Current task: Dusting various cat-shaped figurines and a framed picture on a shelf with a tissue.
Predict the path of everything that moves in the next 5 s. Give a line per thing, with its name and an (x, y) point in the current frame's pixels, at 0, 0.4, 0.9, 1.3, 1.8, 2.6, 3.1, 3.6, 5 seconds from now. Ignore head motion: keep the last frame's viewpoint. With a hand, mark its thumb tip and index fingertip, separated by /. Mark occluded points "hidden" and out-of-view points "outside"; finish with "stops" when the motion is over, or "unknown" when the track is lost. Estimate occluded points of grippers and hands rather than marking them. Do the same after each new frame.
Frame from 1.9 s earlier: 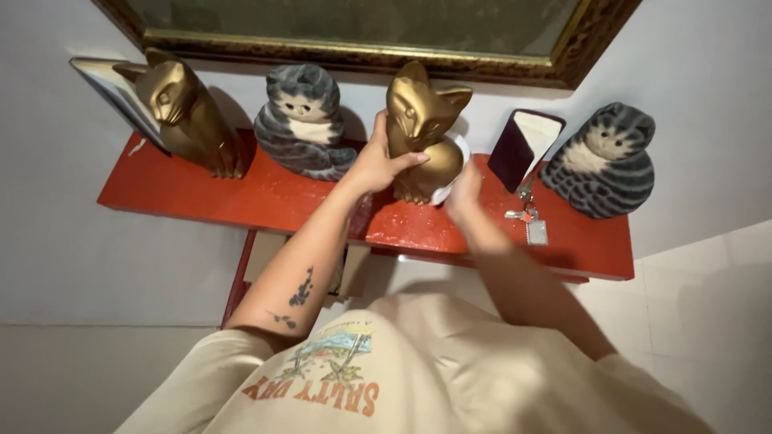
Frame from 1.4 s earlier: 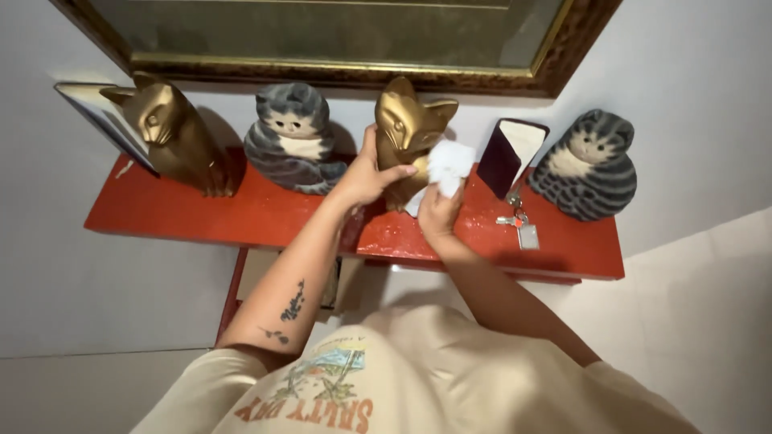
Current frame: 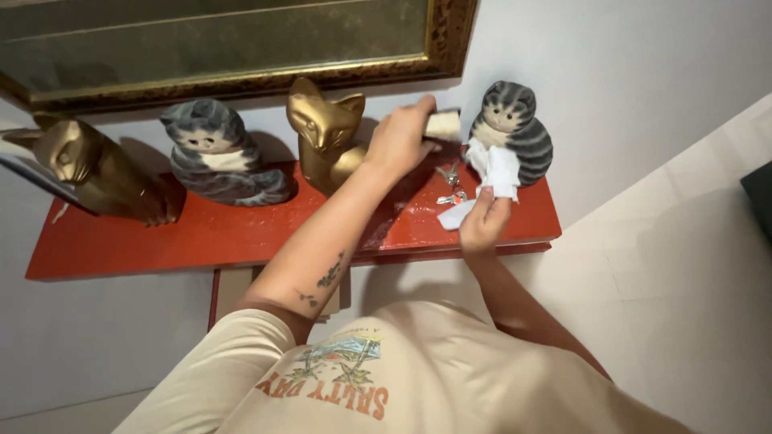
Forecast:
white tissue: (495, 171) (439, 141) (495, 137) (427, 148) (422, 120) (496, 175) (426, 137) (451, 93) (505, 108)
small dark purple book: (439, 130) (418, 168) (422, 162) (412, 161) (402, 102) (424, 137) (424, 71) (430, 167) (448, 160)
left hand: (434, 152)/(430, 111) (426, 149)/(425, 143) (424, 165)/(411, 142) (416, 137)/(414, 132) (409, 106)/(416, 113) (399, 89)/(423, 90) (390, 101)/(444, 107) (403, 133)/(453, 154) (419, 150)/(439, 143)
right hand: (489, 189)/(495, 165) (426, 162)/(424, 144) (488, 152)/(475, 131) (418, 159)/(415, 128) (420, 168)/(413, 105) (476, 186)/(489, 164) (405, 137)/(431, 82) (443, 99)/(445, 82) (507, 117)/(498, 97)

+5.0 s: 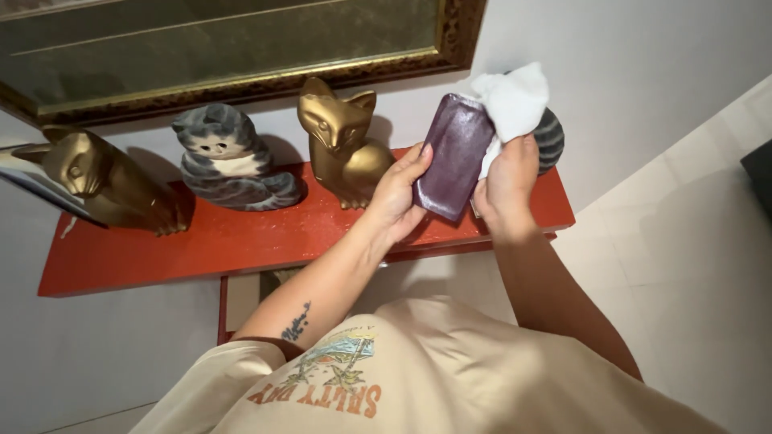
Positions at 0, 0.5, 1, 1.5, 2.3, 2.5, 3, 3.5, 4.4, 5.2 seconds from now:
white tissue: (511, 102) (501, 139) (402, 123) (402, 172) (309, 216) (303, 217) (94, 212) (29, 196) (26, 162) (157, 247)
small dark purple book: (455, 157) (443, 133) (437, 137) (448, 144) (430, 138) (428, 137) (420, 140) stops
left hand: (427, 148)/(447, 140) (419, 129)/(441, 121) (434, 141)/(425, 127) (402, 204)/(388, 165) (284, 214)/(284, 195) (276, 213)/(275, 195) (73, 218)/(48, 202) outside (68, 175)/(49, 156) (122, 249)/(136, 231)
right hand: (515, 111)/(504, 92) (497, 151)/(494, 134) (489, 138)/(494, 112) (453, 134)/(459, 114) (426, 144)/(454, 107) (417, 154)/(456, 111) (219, 203)/(205, 194) (36, 174)/(57, 133) (75, 171)/(68, 135) (57, 172)/(76, 125)

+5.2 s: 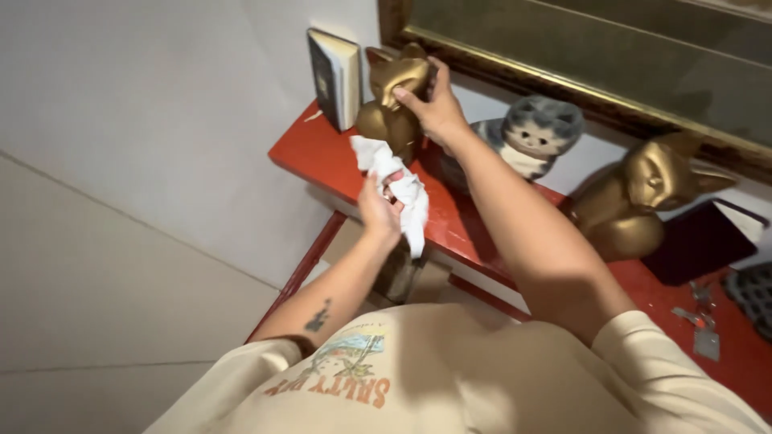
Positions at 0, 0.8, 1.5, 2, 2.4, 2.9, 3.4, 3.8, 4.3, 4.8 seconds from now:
white tissue: (393, 187) (411, 206) (591, 326) (643, 300) (597, 258) (533, 234) (589, 251) (750, 312) outside outside
keys with keychain: (702, 323) (702, 323) (702, 323) (708, 321) (661, 330) (567, 283) (598, 296) (632, 309) (678, 328) (678, 328)
grey striped cat figurine: (753, 295) (753, 295) (753, 295) (753, 295) (753, 295) (753, 295) (753, 295) (762, 284) outside outside
left hand: (371, 173)/(386, 163) (398, 166)/(396, 173) (615, 309)/(607, 278) (651, 256)/(645, 260) (594, 249)/(591, 224) (538, 219)/(536, 196) (594, 232)/(593, 212) (757, 310)/(761, 280) outside outside
right hand: (397, 90)/(426, 57) (419, 269)/(406, 232) (600, 282)/(606, 278) (717, 333)/(736, 335) (686, 325)/(683, 326) (567, 279)/(573, 273) (645, 305)/(657, 299) outside outside outside

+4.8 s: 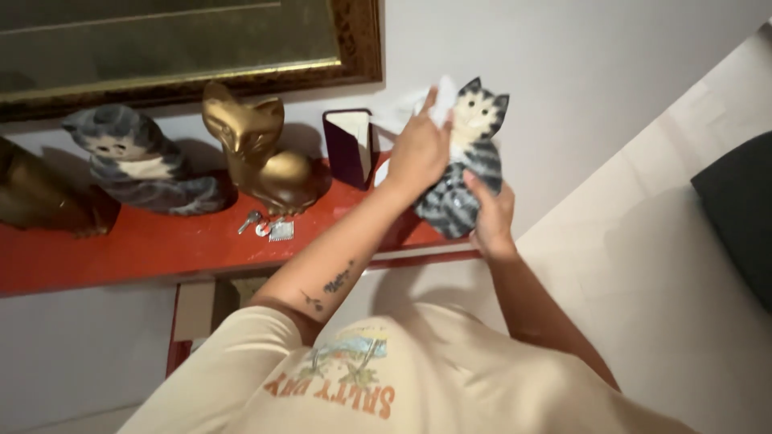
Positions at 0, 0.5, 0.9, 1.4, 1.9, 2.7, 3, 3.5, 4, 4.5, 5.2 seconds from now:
white tissue: (432, 108) (464, 82) (432, 73) (426, 81) (419, 127) (421, 147) (430, 173) (380, 168) (378, 179) (396, 88) (411, 201)
grey striped cat figurine: (466, 163) (442, 188) (450, 176) (445, 174) (479, 138) (470, 138) (460, 128) (451, 148) (434, 139) (449, 155) (543, 126)
left hand: (451, 119)/(437, 92) (473, 100)/(479, 86) (404, 60)/(427, 63) (422, 87)/(463, 102) (417, 143)/(443, 129) (450, 197)/(462, 167) (432, 194)/(446, 172) (375, 103)/(410, 111) (395, 137)/(401, 123) (408, 107)/(407, 87) (417, 234)/(419, 204)
right hand: (470, 174)/(468, 162) (454, 182)/(452, 174) (478, 186)/(444, 169) (479, 181)/(441, 164) (511, 146)/(474, 132) (486, 135)/(463, 121) (485, 129)/(453, 124) (468, 140)/(472, 137) (438, 176)/(454, 148) (426, 185)/(450, 163) (518, 163)/(563, 142)

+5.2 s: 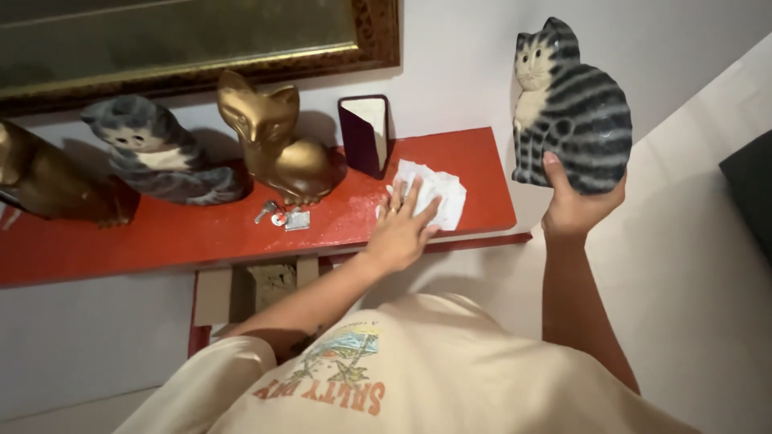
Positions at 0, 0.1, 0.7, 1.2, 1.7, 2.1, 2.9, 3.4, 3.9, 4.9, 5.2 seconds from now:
white tissue: (429, 195) (430, 192) (423, 148) (489, 153) (466, 145) (514, 240) (419, 156) (427, 171) (380, 264) (410, 165) (408, 163)
grey striped cat figurine: (571, 115) (576, 114) (605, 117) (622, 119) (608, 110) (599, 107) (543, 119) (526, 116) (495, 117) (453, 140) (448, 144)
left hand: (435, 229)/(438, 198) (434, 230)/(438, 199) (428, 165)/(438, 143) (483, 160)/(505, 155) (454, 166)/(471, 147) (515, 231)/(527, 232) (424, 172)/(421, 150) (417, 187)/(418, 178) (365, 243)/(380, 249) (436, 177)/(422, 134) (431, 178)/(415, 139)
right hand: (546, 156)/(597, 133) (553, 154)/(601, 134) (585, 158)/(632, 134) (604, 163)/(652, 138) (587, 157)/(643, 129) (582, 152)/(629, 126) (534, 164)/(574, 136) (518, 162)/(557, 133) (490, 161)/(520, 136) (461, 172)/(472, 128) (455, 174)/(464, 136)

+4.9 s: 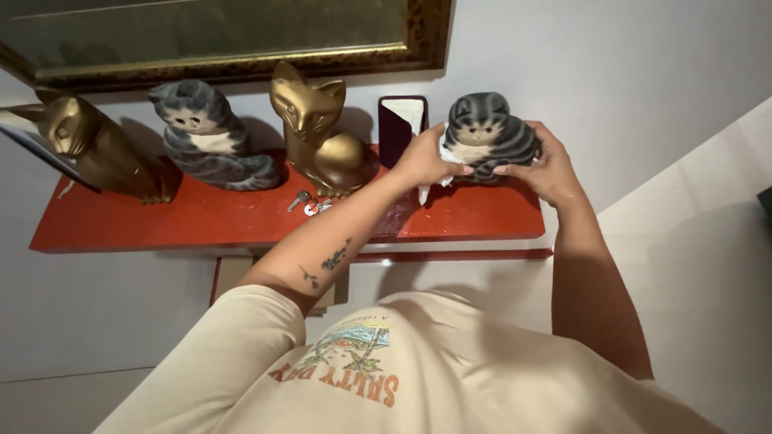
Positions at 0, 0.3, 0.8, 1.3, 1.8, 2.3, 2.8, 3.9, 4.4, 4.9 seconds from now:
white tissue: (444, 159) (442, 158) (412, 169) (369, 160) (318, 177) (283, 158) (250, 149) (128, 125) outside (30, 54)
left hand: (470, 173)/(458, 130) (465, 173)/(450, 135) (391, 96)/(435, 130) (318, 78)/(394, 102) (282, 142)/(323, 127) (229, 153)/(238, 140) (202, 158)/(221, 154) (98, 112)/(111, 72) outside (74, 40)/outside
right hand: (495, 169)/(509, 127) (488, 171)/(500, 135) (482, 172)/(493, 130) (522, 97)/(560, 84) (368, 137)/(365, 135) (300, 93)/(304, 97) (233, 75)/(233, 67) (120, 144)/(89, 78) (417, 28)/outside (409, 32)/outside

